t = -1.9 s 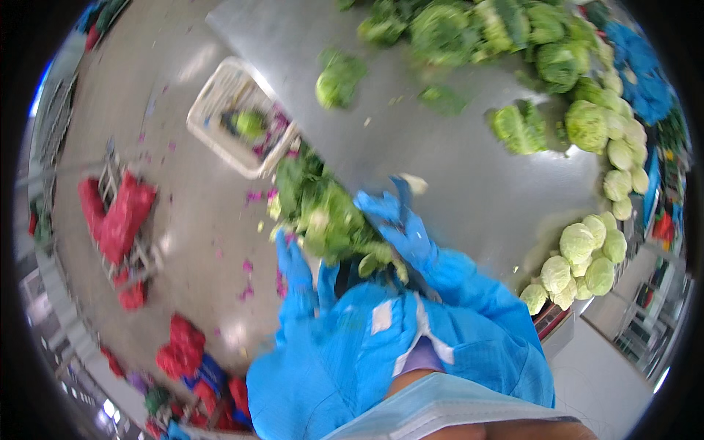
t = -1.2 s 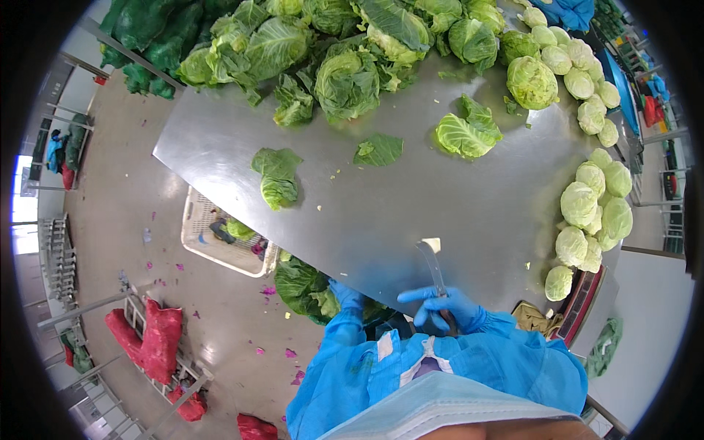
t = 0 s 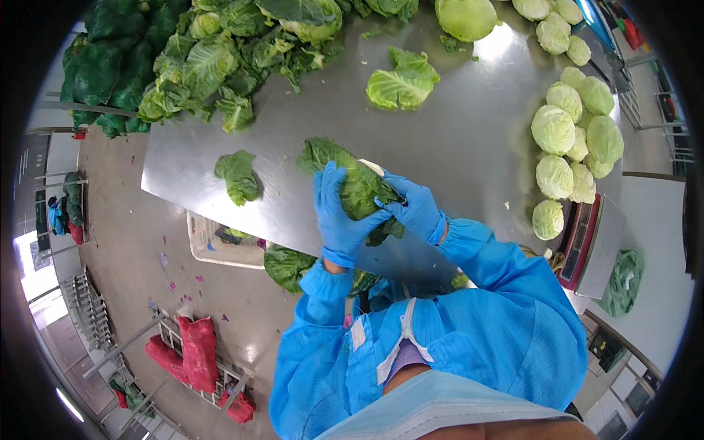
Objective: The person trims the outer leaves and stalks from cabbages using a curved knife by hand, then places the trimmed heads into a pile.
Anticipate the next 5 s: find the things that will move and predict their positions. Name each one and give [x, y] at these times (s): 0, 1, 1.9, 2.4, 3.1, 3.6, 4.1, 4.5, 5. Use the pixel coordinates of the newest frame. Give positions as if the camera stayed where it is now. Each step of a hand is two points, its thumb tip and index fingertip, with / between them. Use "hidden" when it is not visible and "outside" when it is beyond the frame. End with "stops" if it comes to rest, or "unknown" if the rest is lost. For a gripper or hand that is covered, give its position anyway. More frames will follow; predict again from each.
curved knife: [394, 192] [352, 171] [367, 190] [416, 180] [364, 211] [350, 186] [385, 179] [411, 173] [380, 200]
green cabbage head: [359, 189] [350, 208] [340, 216] [345, 222] [343, 220] [342, 231] [383, 224] [391, 230] [377, 220]
dark green veined outer leaves: hidden hidden [389, 155] [390, 134] stops
stalk stub with dark leaves: hidden hidden hidden hidden hidden [359, 183] [386, 179] [388, 171] [429, 188]
left hand: [383, 209]/[337, 171] [369, 224]/[321, 194] [345, 226]/[305, 201] [354, 231]/[314, 207] [349, 224]/[315, 204] [351, 246]/[302, 221] [403, 246]/[352, 214] [410, 254]/[366, 229] [372, 244]/[350, 185]
right hand: [378, 202]/[378, 170] [360, 182]/[364, 161] [380, 197]/[370, 174] [401, 189]/[396, 162] [381, 221]/[380, 213] [366, 213]/[369, 221] [410, 216]/[415, 187] [417, 184]/[414, 164] [395, 214]/[385, 186]

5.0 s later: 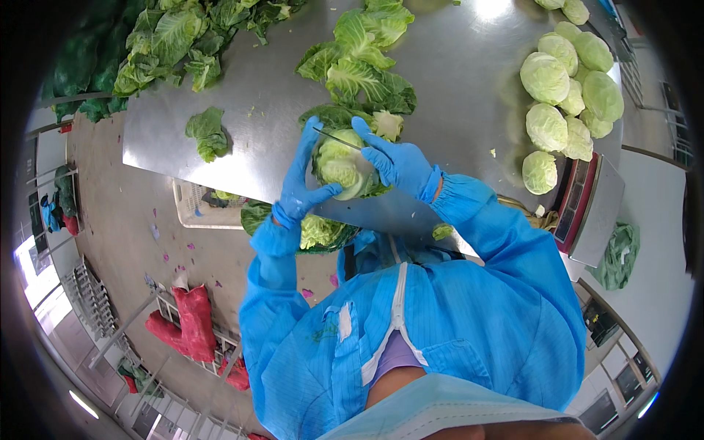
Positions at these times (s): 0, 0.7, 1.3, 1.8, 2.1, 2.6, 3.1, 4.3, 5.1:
curved knife: [350, 144] [340, 150] [354, 149] [345, 152] [356, 133] [398, 112] [381, 114] [365, 150] [379, 97]
green cabbage head: [345, 164] [340, 158] [341, 167] [337, 168] [340, 170] [321, 166] [376, 160] [366, 152] [389, 163]
left hand: [342, 191]/[319, 129] [359, 180]/[318, 133] [370, 185]/[304, 164] [364, 182]/[301, 166] [365, 182]/[305, 171] [294, 179]/[290, 159] [370, 178]/[347, 133] [375, 184]/[362, 123] [397, 196]/[376, 123]
right hand: [366, 158]/[356, 129] [358, 162]/[346, 127] [370, 168]/[377, 128] [358, 170]/[368, 129] [365, 153]/[371, 118] [410, 128]/[404, 125] [400, 143]/[391, 123] [380, 163]/[371, 117] [391, 105]/[387, 103]

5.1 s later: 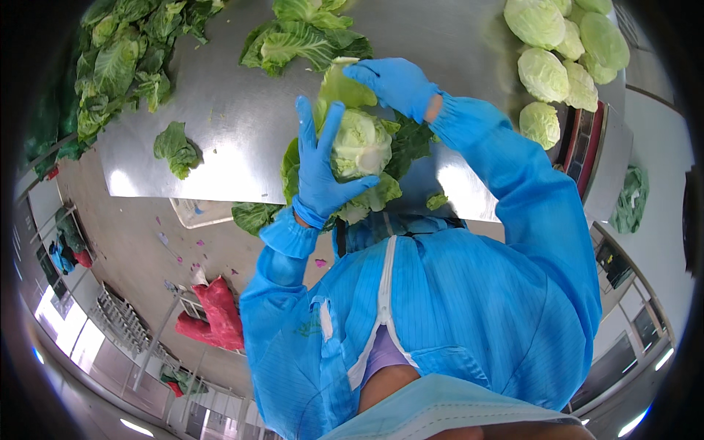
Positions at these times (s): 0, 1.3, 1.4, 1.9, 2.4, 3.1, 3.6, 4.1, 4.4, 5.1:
curved knife: [336, 69] [345, 134] [351, 112] [347, 98] [341, 118] [333, 147] [330, 147] [325, 147] [333, 124] [327, 148]
green cabbage head: [359, 145] [341, 153] [347, 154] [327, 179] [315, 168] [334, 150] [334, 150] [334, 151] [343, 156] [334, 151]
large light green cabbage leaf: [342, 88] [366, 45] stops
pale green cabbage leaf: hidden hidden hidden [338, 126] [358, 94] stops
left hand: [376, 177]/[332, 105] [377, 166]/[305, 145] [381, 170]/[308, 152] [348, 199]/[290, 166] [305, 177]/[266, 163] [364, 175]/[295, 135] [364, 174]/[298, 133] [366, 171]/[298, 139] [371, 179]/[307, 149] [365, 172]/[295, 141]
right hand: [349, 76]/[347, 72] [358, 153]/[360, 108] [366, 135]/[368, 95] [351, 111]/[348, 101] [359, 163]/[370, 113] [359, 163]/[355, 115] [352, 164]/[347, 114] [352, 158]/[341, 112] [357, 144]/[345, 116] [352, 160]/[344, 109]

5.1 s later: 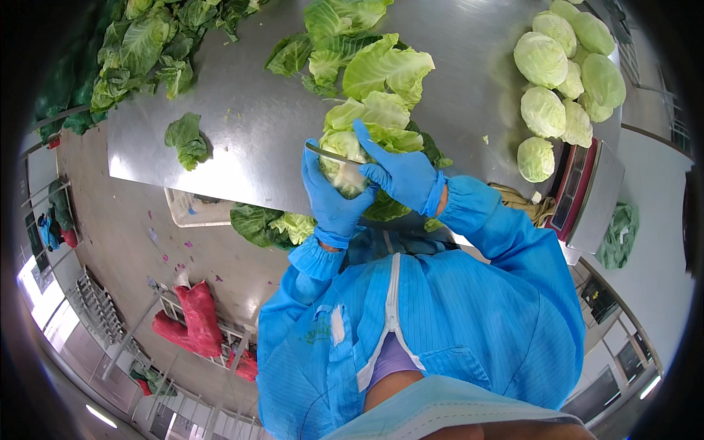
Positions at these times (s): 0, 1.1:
curved knife: [341, 158] [367, 139]
right hand: [362, 173]/[362, 124] [381, 142]/[365, 167]

